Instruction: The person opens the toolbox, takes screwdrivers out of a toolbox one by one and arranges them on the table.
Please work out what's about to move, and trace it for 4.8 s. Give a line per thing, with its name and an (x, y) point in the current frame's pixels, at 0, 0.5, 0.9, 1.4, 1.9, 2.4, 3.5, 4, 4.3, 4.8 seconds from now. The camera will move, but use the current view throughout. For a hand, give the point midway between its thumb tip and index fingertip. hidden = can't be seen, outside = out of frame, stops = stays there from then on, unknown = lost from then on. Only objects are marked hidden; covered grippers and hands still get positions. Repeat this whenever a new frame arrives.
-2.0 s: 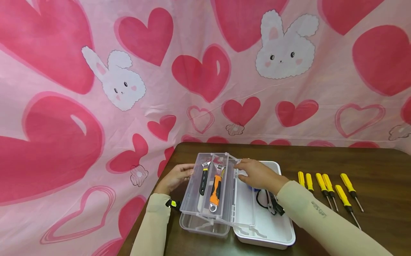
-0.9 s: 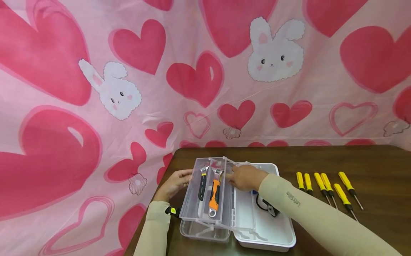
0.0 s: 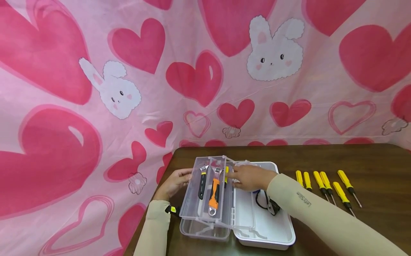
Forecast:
yellow-handled screwdriver: (226, 178) (227, 178) (228, 179) (229, 179) (232, 183) (235, 183) stops
right hand: (228, 184) (228, 182) (229, 182) (230, 181) (230, 180) (230, 180) (230, 175) stops

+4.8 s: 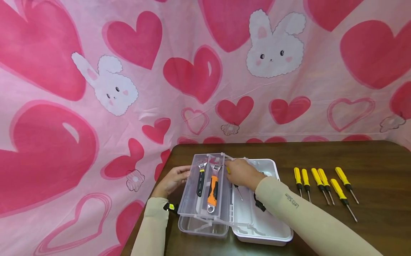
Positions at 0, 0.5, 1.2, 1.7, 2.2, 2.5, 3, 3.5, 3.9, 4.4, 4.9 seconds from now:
yellow-handled screwdriver: (234, 183) (236, 181) (242, 179) (248, 179) (253, 177) (255, 179) (261, 179) (268, 179) (273, 179) (279, 179) (286, 180)
right hand: (227, 172) (227, 169) (232, 167) (238, 166) (242, 166) (245, 167) (250, 167) (258, 168) (263, 166) (269, 165) (277, 166)

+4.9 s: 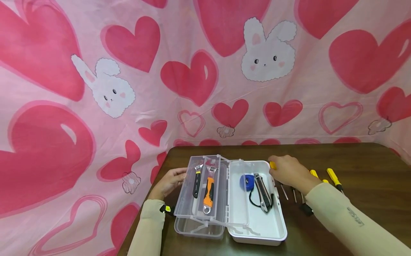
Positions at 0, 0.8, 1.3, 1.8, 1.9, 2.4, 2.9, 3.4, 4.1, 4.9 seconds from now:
yellow-handled screwdriver: (279, 181) (290, 182) (295, 182) (299, 182) (300, 182) (304, 183) (307, 184) (309, 185) (310, 189) (309, 190)
right hand: (270, 168) (282, 171) (286, 170) (291, 171) (292, 170) (297, 171) (301, 172) (306, 174) (307, 178) (307, 179)

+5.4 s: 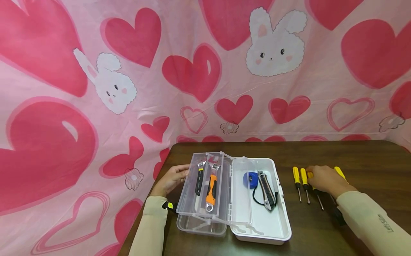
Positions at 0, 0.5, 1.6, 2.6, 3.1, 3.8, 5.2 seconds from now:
right hand: (312, 178) (313, 178) (313, 175) (309, 172) (305, 172) (293, 167) (277, 170)

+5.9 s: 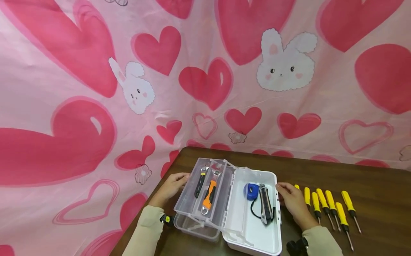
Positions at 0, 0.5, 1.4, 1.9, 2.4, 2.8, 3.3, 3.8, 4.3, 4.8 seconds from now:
left hand: (190, 178) (188, 181) (190, 189) (192, 194) (194, 190) (191, 190) (189, 190) unknown

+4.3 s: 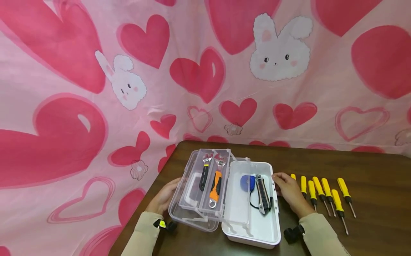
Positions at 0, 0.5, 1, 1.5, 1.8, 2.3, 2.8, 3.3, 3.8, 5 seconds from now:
white toolbox with clear lid and trays: (225, 197) (225, 197) (225, 197) (225, 197) (225, 197) (226, 196) (226, 196) (228, 196) (228, 196) (233, 196)
left hand: (185, 182) (185, 180) (184, 177) (186, 173) (187, 172) (189, 169) (192, 167) (195, 165) (197, 164) (209, 159)

